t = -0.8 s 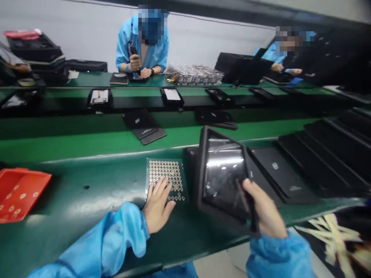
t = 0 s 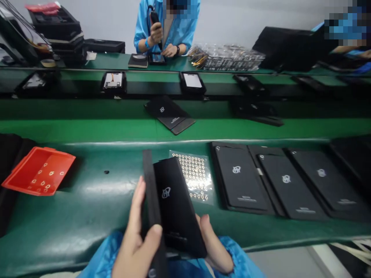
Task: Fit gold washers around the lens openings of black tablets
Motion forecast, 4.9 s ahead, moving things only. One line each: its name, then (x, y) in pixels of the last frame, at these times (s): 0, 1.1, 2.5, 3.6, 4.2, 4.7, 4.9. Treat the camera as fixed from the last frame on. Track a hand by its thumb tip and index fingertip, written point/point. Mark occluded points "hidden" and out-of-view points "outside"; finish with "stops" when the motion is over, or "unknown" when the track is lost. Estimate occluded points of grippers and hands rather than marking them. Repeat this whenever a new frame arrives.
black tablet with logo: (177, 207) (148, 205) (149, 210) stops
black foam tray: (153, 212) (150, 203) (150, 208) stops
left hand: (151, 221)/(138, 187) (115, 173)/(119, 168) (115, 174)/(120, 180) (128, 184)/(131, 181) (123, 178)/(127, 175) (103, 182)/(103, 177) (102, 189)/(105, 177)
right hand: (196, 210)/(171, 198) (138, 219)/(138, 203) (128, 239)/(126, 226) (133, 222)/(128, 218) (132, 227)/(126, 219) (145, 225)/(138, 217) (183, 182)/(178, 181)

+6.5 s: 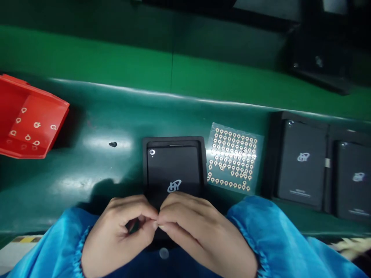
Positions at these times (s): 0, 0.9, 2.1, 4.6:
black tablet with logo: (174, 189) (174, 189) (174, 189) (194, 49)
black foam tray: (174, 188) (174, 188) (174, 188) (192, 56)
small gold washer: (157, 224) (154, 154) (151, 152) hidden
left hand: (151, 217)/(159, 227) (119, 169)/(123, 162) (128, 198)/(145, 179) unknown
right hand: (165, 221)/(159, 231) (159, 147)/(157, 152) (215, 214)/(211, 199) (216, 61)/(216, 63)

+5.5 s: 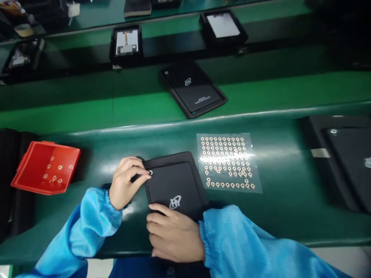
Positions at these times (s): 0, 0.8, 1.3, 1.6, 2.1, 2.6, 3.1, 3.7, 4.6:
small gold washer: hidden hidden (215, 180) (210, 181) (224, 185) (176, 213) (160, 190) (148, 172) hidden
left hand: (148, 173)/(147, 174) (148, 174)/(152, 174) (127, 164)/(119, 160) (125, 173)/(125, 165) (130, 192)/(137, 188) (171, 213)/(174, 216) (118, 214)/(122, 217) (139, 183)/(152, 178) (137, 182)/(153, 171)
right hand: (148, 254)/(153, 238) (146, 245)/(151, 238) (222, 177)/(214, 175) (213, 179)/(209, 179) (224, 185)/(221, 184) (180, 212)/(179, 216) (148, 233)/(147, 241) (153, 168)/(151, 174) (178, 204)/(168, 194)

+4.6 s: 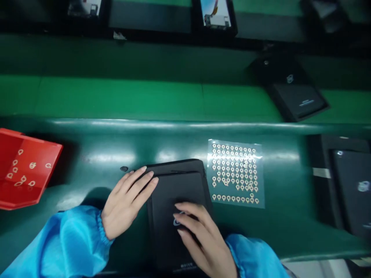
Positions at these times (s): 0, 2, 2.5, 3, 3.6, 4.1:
black tablet with logo: (356, 192) (361, 172) (368, 175) (331, 230) (182, 222) (182, 218)
black foam pad with tape: (342, 182) (343, 168) (347, 171) (315, 213) (176, 215) (177, 210)
right hand: (185, 222)/(175, 212) outside outside outside/(362, 198) (199, 230)/(201, 206) (157, 248)/(153, 232)

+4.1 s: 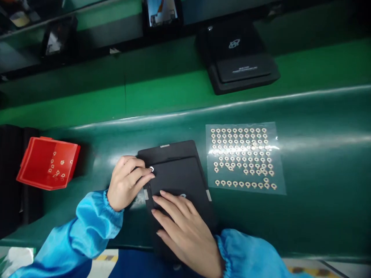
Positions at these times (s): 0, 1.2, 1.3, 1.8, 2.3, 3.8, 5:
small gold washer: hidden hidden hidden hidden (224, 183) (194, 241) (151, 169)
left hand: (152, 174)/(151, 171) (145, 173)/(153, 168) (147, 176)/(153, 168) (126, 156)/(118, 146) (132, 164)/(139, 154) (194, 244)/(193, 251) (122, 185)/(129, 177)
right hand: (156, 226)/(153, 213) (154, 229)/(153, 215) (155, 226)/(153, 214) (227, 193)/(214, 187) (228, 180)/(228, 186) (208, 255)/(195, 251) (156, 165)/(155, 171)

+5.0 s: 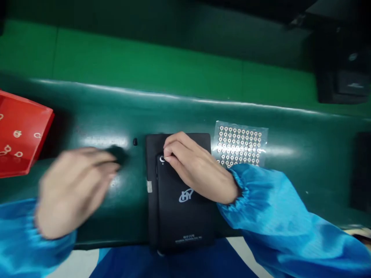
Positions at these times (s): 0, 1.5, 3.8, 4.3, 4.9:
black foam pad with tape: (181, 192) (185, 190) hidden hidden (145, 178)
small gold washer: (162, 159) (158, 152) hidden hidden hidden
left hand: (119, 175)/(133, 167) (156, 242)/(152, 211) unknown
right hand: (171, 154)/(167, 161) (224, 234)/(230, 205) (124, 23)/outside (122, 19)/outside unknown

